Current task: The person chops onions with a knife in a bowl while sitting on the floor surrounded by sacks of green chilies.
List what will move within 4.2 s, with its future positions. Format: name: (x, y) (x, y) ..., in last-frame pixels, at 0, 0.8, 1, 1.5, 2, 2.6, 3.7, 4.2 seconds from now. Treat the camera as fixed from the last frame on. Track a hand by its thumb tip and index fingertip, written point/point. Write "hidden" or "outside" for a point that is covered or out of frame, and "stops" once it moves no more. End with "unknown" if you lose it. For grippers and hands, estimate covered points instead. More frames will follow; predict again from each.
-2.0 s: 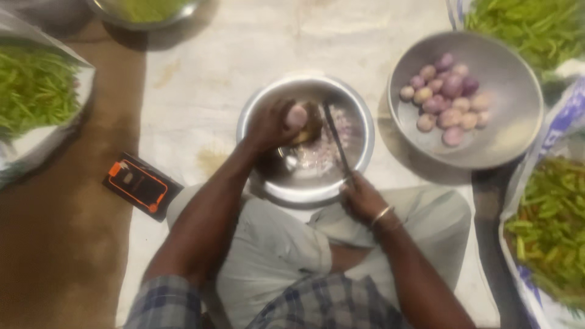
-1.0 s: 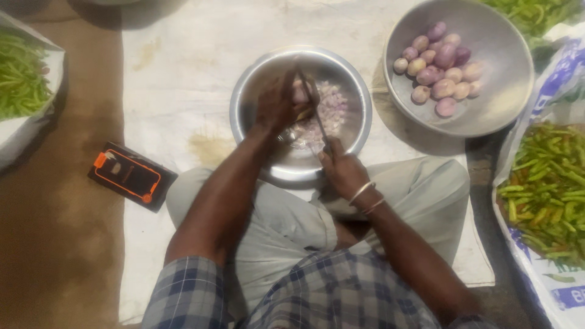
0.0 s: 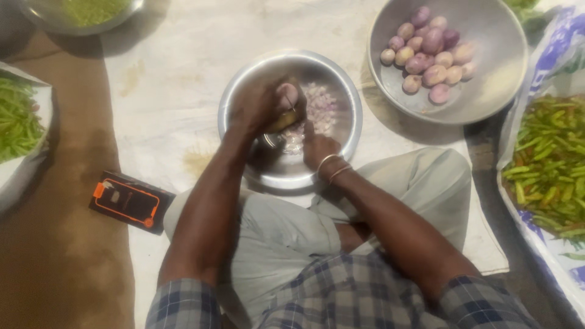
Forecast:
long dark knife: (298, 111) (328, 106) (326, 111) (313, 124) (346, 141) (327, 114) (306, 112) (306, 115)
peeled pink onion: (287, 95) (289, 93) (289, 90) (278, 100) (274, 103) (293, 88) stops
peeled pink onion half: hidden hidden hidden (255, 61) (283, 68) hidden hidden hidden
left hand: (283, 91)/(285, 79) (300, 98)/(292, 88) (301, 99)/(289, 78) (260, 59)/(258, 56) (278, 65)/(280, 64) (300, 96)/(291, 73) (290, 97)/(290, 86) (288, 89)/(288, 87)
right hand: (307, 140)/(311, 122) (332, 152)/(335, 136) (332, 152)/(334, 137) (329, 164)/(329, 145) (360, 190)/(359, 179) (338, 159)/(341, 142) (316, 141)/(322, 130) (314, 142)/(320, 129)

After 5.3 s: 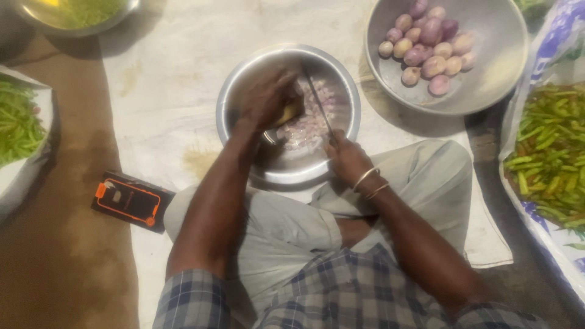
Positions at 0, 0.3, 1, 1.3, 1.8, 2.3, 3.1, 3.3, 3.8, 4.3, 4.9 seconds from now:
long dark knife: (319, 104) (308, 103) (307, 102) (306, 101) (302, 103) (303, 103) (302, 102) (300, 102) (300, 110) (298, 101) (306, 111)
peeled pink onion: (296, 87) (291, 86) (288, 87) (289, 87) (288, 89) (290, 85) (283, 85) (285, 89) (282, 91) (284, 85) (285, 84)
left hand: (288, 95)/(295, 74) (295, 93)/(288, 85) (289, 97)/(284, 78) (285, 94)/(284, 77) (288, 96)/(284, 81) (288, 95)/(284, 84) stops
right hand: (328, 146)/(332, 134) (317, 146)/(321, 134) (321, 143)/(325, 134) (318, 142)/(325, 135) (310, 139)/(319, 132) (310, 139)/(317, 134) (313, 141)/(321, 133) (310, 139)/(317, 132) (317, 151)/(323, 143) (314, 140)/(319, 136) (321, 154)/(327, 143)

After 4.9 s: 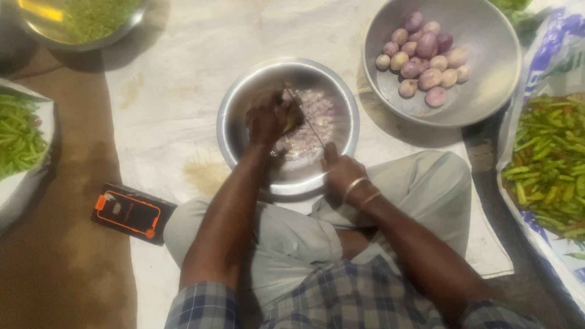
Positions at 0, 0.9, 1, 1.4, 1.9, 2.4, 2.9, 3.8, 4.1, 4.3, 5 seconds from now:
long dark knife: (309, 122) (306, 126) (304, 124) (319, 147) (320, 135) (324, 128) (307, 119) (301, 123) (301, 124) (302, 122) (296, 121)
left hand: (289, 101)/(284, 97) (286, 102)/(285, 98) (286, 103)/(284, 100) (286, 102)/(283, 91) (288, 106)/(287, 88) (294, 108)/(279, 77) (292, 111)/(283, 75) (291, 114)/(293, 111) (289, 109)/(290, 104) (288, 103)/(292, 95) (281, 107)/(289, 89)
right hand: (324, 166)/(330, 154) (319, 169)/(325, 151) (313, 159)/(321, 148) (340, 199)/(342, 187) (333, 175)/(332, 163) (331, 168)/(333, 146) (316, 156)/(324, 147) (313, 154)/(316, 138) (309, 152)/(315, 138) (308, 154)/(315, 143) (305, 150)/(308, 139)

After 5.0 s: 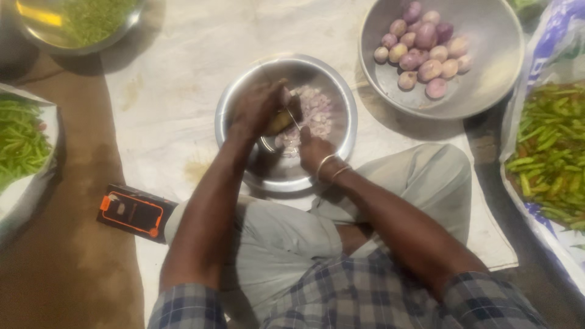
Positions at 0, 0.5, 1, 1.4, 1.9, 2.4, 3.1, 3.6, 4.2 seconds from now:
long dark knife: (292, 117) (318, 109) (312, 112) (306, 109) (299, 108) (297, 108) (292, 105) stops
right hand: (302, 146)/(305, 134) (325, 151)/(328, 136) (323, 157)/(331, 146) (318, 159)/(317, 143) (314, 148)/(320, 142) (307, 145)/(312, 138) (304, 143)/(309, 137) (302, 138)/(306, 130) (303, 143)/(307, 136)

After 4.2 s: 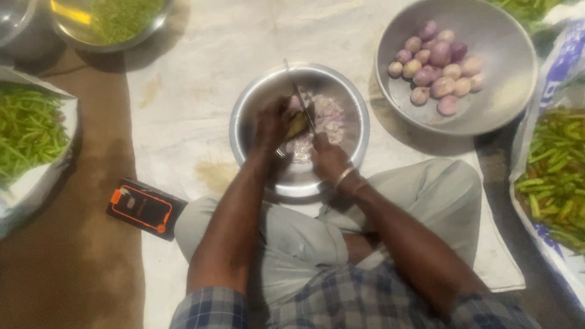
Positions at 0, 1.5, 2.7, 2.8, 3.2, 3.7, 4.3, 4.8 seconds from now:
long dark knife: (303, 107) (320, 120) (310, 127) (310, 128) (341, 142) (324, 138) hidden hidden
peeled purple-pink onion: (422, 78) (422, 78) (422, 78) (422, 78) (422, 78) (422, 78) (422, 78) (410, 87)
left hand: (292, 107)/(291, 99) (297, 105)/(294, 92) (294, 106)/(291, 102) (293, 105)/(292, 102) (309, 114)/(307, 112) (300, 124)/(288, 90) (425, 88)/(428, 63) (412, 91)/(415, 77)
right hand: (312, 148)/(316, 142) (330, 163)/(335, 153) (322, 172)/(327, 152) (322, 178)/(326, 152) (354, 190)/(354, 184) (335, 177)/(334, 155) (318, 180)/(317, 177) (316, 186)/(314, 178)

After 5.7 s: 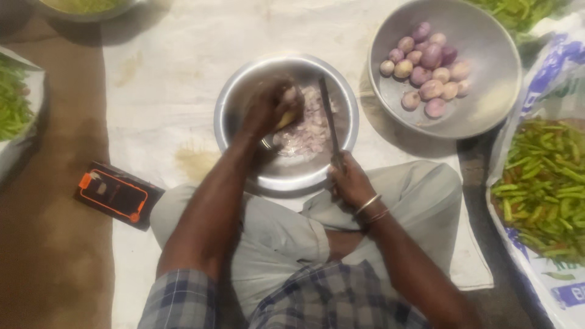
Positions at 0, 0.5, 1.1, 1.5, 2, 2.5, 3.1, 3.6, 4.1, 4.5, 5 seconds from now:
long dark knife: (330, 123) (307, 120) (307, 121) (305, 117) (304, 113) (301, 118) (330, 98) (334, 104) (334, 107) (315, 112) (310, 111)
left hand: (293, 102)/(291, 83) (298, 100)/(282, 77) (294, 98)/(286, 78) (291, 96)/(289, 72) (290, 96)/(289, 83) (290, 94)/(284, 89) (294, 105)/(285, 86) (296, 91)/(296, 85) (293, 98)/(297, 79) (296, 93)/(300, 76) (294, 92)/(297, 86)
right hand: (329, 169)/(332, 157) (315, 163)/(320, 145) (318, 162)/(324, 148) (319, 159)/(325, 147) (316, 143)/(321, 130) (309, 147)/(313, 136) (331, 151)/(335, 137) (336, 152)/(339, 140) (334, 152)/(337, 139) (325, 152)/(330, 140) (321, 144)/(328, 129)

